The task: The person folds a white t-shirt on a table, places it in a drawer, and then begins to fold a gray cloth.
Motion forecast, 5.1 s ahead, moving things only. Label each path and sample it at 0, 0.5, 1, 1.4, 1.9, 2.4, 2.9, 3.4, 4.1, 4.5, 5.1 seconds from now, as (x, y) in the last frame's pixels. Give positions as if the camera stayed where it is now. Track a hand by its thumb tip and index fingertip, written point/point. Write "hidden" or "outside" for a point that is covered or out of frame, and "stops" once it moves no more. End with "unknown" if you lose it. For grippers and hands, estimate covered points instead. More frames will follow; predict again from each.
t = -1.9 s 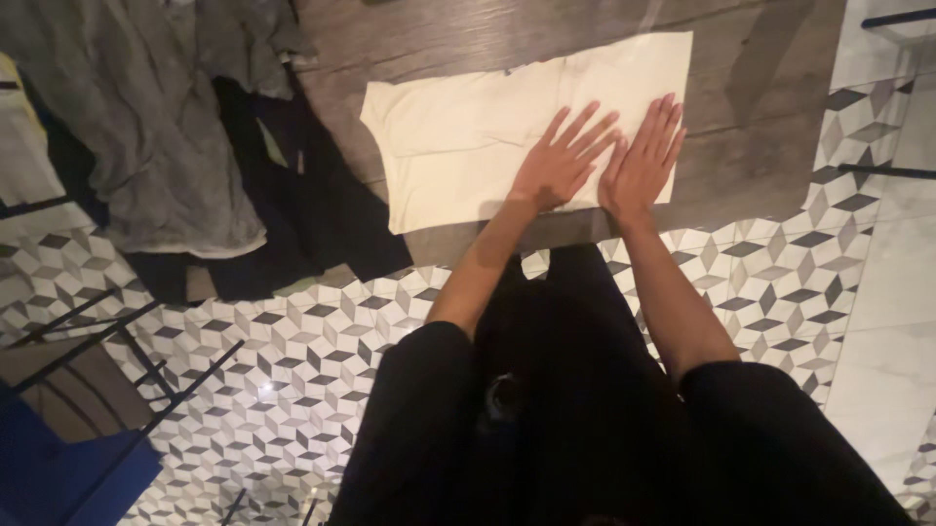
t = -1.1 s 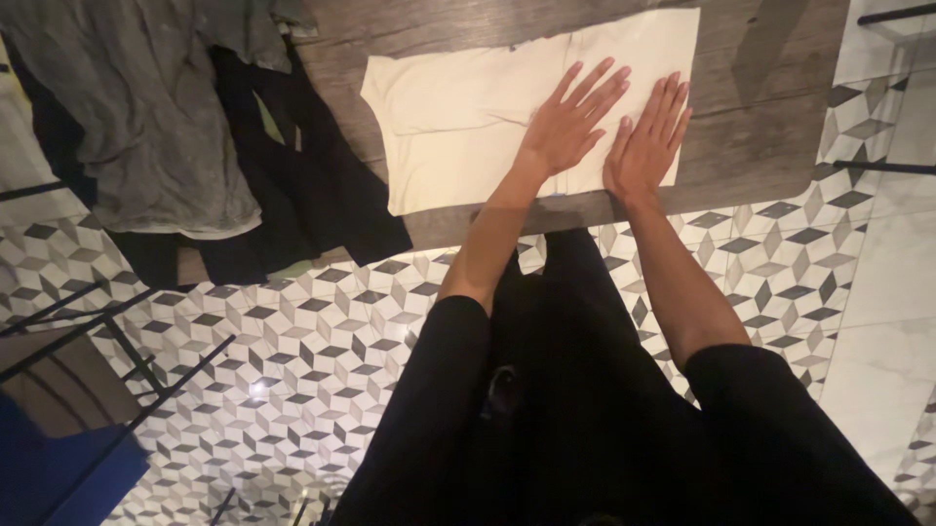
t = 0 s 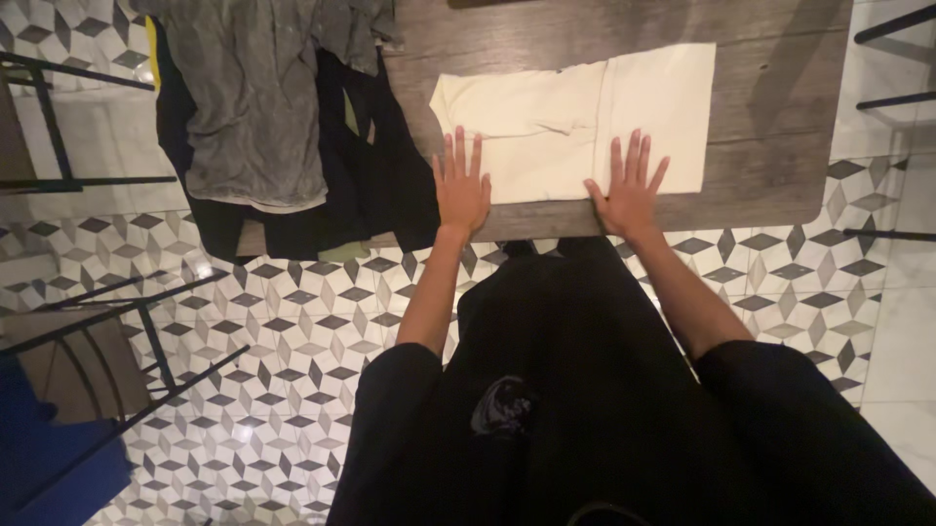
white t-shirt with colorful print: (576, 129) (577, 118) (580, 118) (586, 117) (595, 110) (613, 99) (615, 92) (617, 96) (604, 110) (609, 115) (586, 127)
left hand: (486, 174)/(478, 132) (485, 141)/(442, 127) (479, 119)/(447, 125) (476, 121)/(455, 101) (497, 113)/(481, 81) (570, 86)/(544, 56) (647, 75)/(624, 46) (646, 61)/(637, 46) (606, 58)/(603, 50) (593, 88)/(586, 58) (537, 138)/(520, 126)
right hand: (589, 176)/(623, 135) (556, 169)/(582, 115) (570, 138)/(585, 92) (569, 135)/(578, 92) (565, 134)/(574, 92) (570, 131)/(575, 89) (630, 145)/(631, 118) (655, 129)/(654, 121) (648, 134)/(656, 125) (659, 142)/(700, 127) (615, 168)/(654, 136)

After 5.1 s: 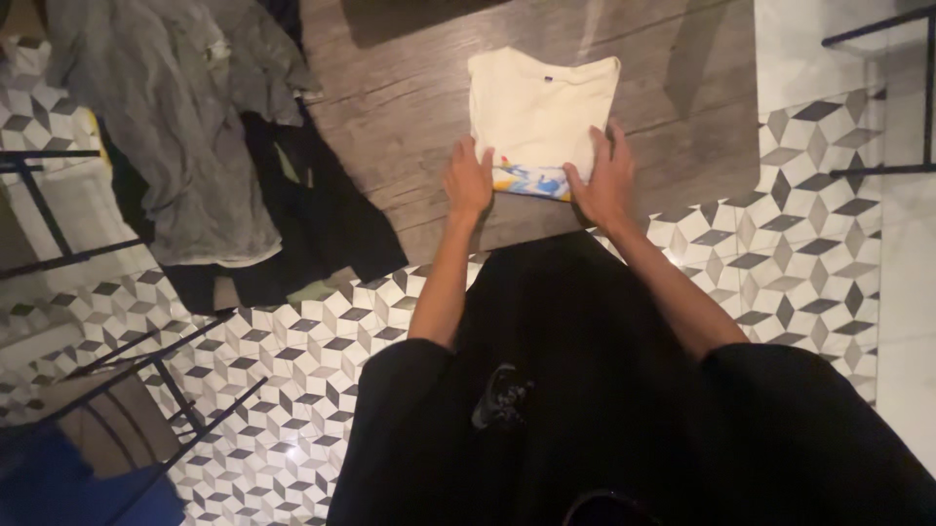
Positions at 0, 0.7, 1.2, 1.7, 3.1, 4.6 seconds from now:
left hand: (490, 149)/(472, 140) (533, 170)/(532, 122) (536, 157)/(533, 104) (521, 113)/(522, 62) (471, 204)/(480, 162) (534, 112)/(544, 67)
right hand: (570, 165)/(601, 127) (540, 159)/(552, 116) (538, 145)/(549, 102) (537, 122)/(549, 76) (542, 122)/(551, 73) (538, 119)/(566, 78)

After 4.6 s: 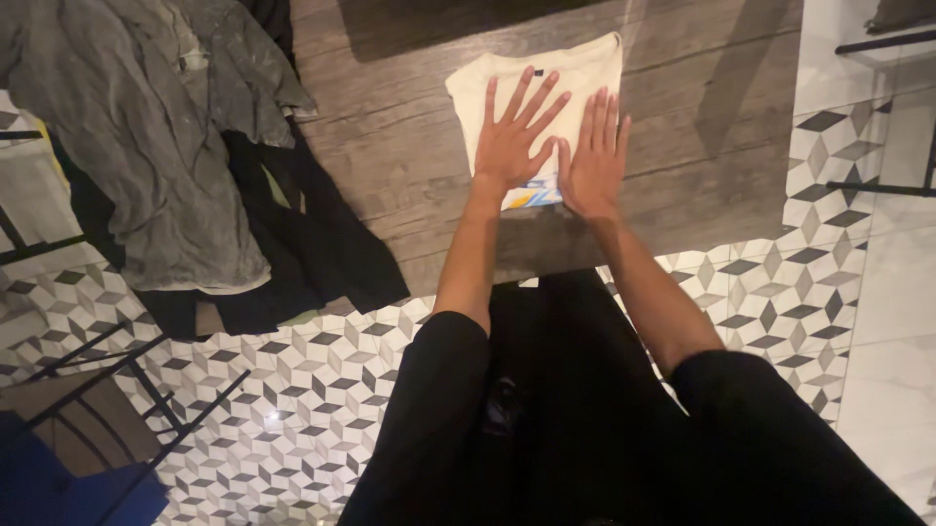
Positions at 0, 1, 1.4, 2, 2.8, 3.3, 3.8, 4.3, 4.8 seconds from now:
left hand: (555, 138)/(569, 90) (556, 136)/(570, 89) (557, 136)/(570, 87) (604, 113)/(628, 73) (587, 118)/(619, 76) (580, 102)/(603, 55) (549, 92)/(551, 36) (526, 129)/(528, 79) (540, 167)/(521, 116)
right hand: (557, 144)/(592, 99) (573, 167)/(613, 132) (565, 138)/(615, 104) (572, 142)/(614, 109) stops

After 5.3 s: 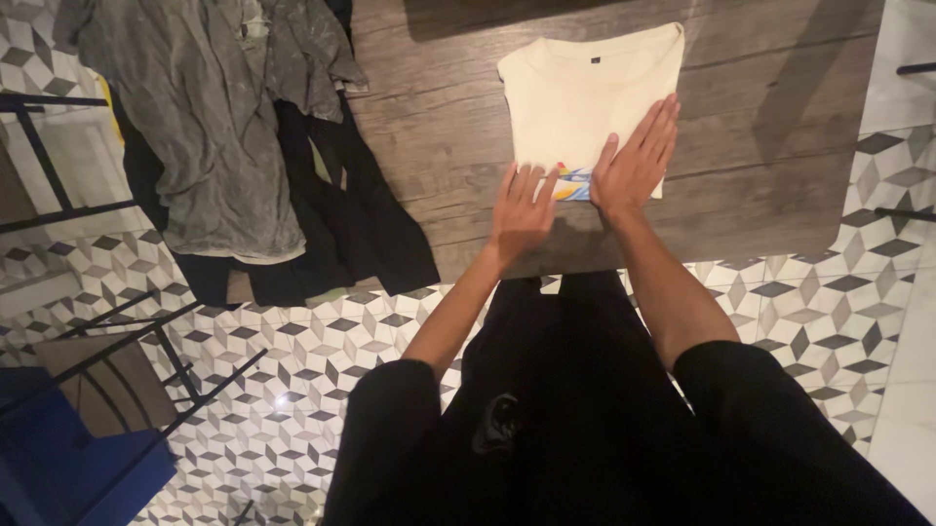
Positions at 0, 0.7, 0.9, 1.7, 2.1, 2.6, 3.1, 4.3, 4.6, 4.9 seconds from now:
left hand: (555, 197)/(557, 162) (558, 177)/(550, 134) (571, 133)/(555, 80) (586, 151)/(596, 103) (583, 152)/(592, 105) (584, 152)/(593, 105) (582, 159)/(590, 111) (552, 169)/(554, 119) (565, 152)/(557, 98) (554, 211)/(559, 164)
right hand: (613, 134)/(661, 101) (612, 131)/(662, 97) (614, 130)/(665, 96) (602, 155)/(645, 114) (613, 165)/(667, 133) (605, 198)/(636, 159) (591, 140)/(613, 87) stops

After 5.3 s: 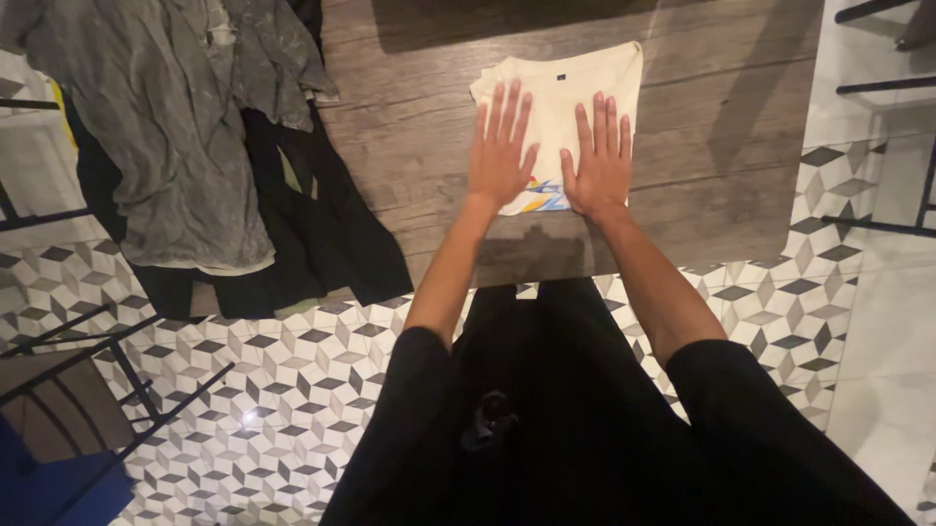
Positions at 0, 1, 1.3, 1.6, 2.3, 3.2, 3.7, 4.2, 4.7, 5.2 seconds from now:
left hand: (538, 146)/(526, 92) (551, 140)/(560, 92) (549, 143)/(560, 95) (550, 143)/(561, 95) (492, 142)/(476, 94) (515, 130)/(499, 84) (509, 143)/(499, 99) (532, 158)/(532, 113) (526, 161)/(512, 114) (502, 163)/(492, 124)
right hand: (563, 152)/(581, 104) (568, 205)/(572, 161) (581, 140)/(595, 90) (564, 188)/(575, 136) (577, 176)/(578, 132) (596, 144)/(639, 99) (572, 150)/(599, 97) (557, 144)/(575, 91) (555, 144)/(581, 97) (590, 154)/(628, 116)

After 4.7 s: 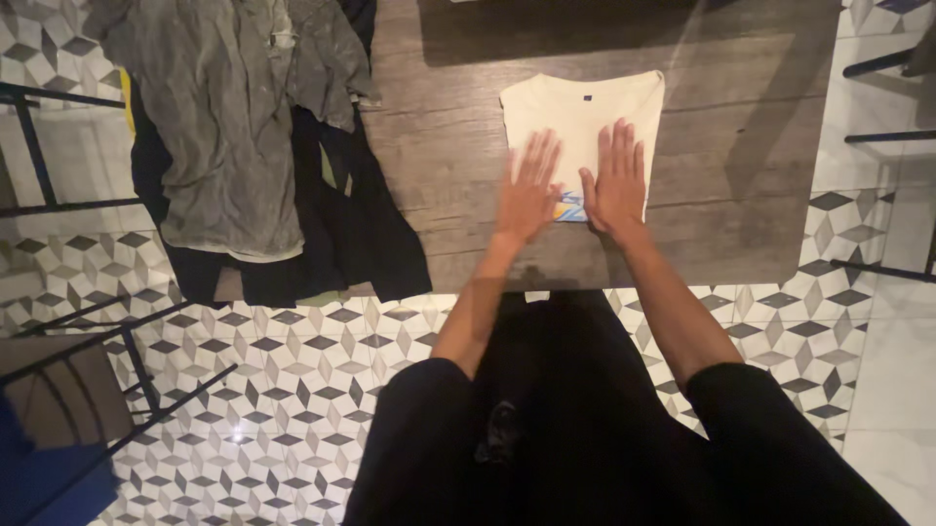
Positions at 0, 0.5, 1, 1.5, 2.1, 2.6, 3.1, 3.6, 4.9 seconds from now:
dark translucent cabinet door: hidden outside outside outside outside outside outside (498, 32) (458, 29)
left hand: (559, 183)/(551, 138) (536, 183)/(530, 146) (554, 179)/(557, 139) (569, 168)/(572, 126) (557, 163)/(546, 117) (554, 163)/(543, 118) (552, 166)/(541, 121) (542, 183)/(529, 142) (547, 185)/(534, 144)
right hand: (587, 170)/(616, 128) (620, 182)/(659, 150) (603, 174)/(636, 136) (600, 163)/(625, 118) outside outside (617, 37)/(631, 34) (514, 120)/(535, 80) (582, 117)/(609, 71)

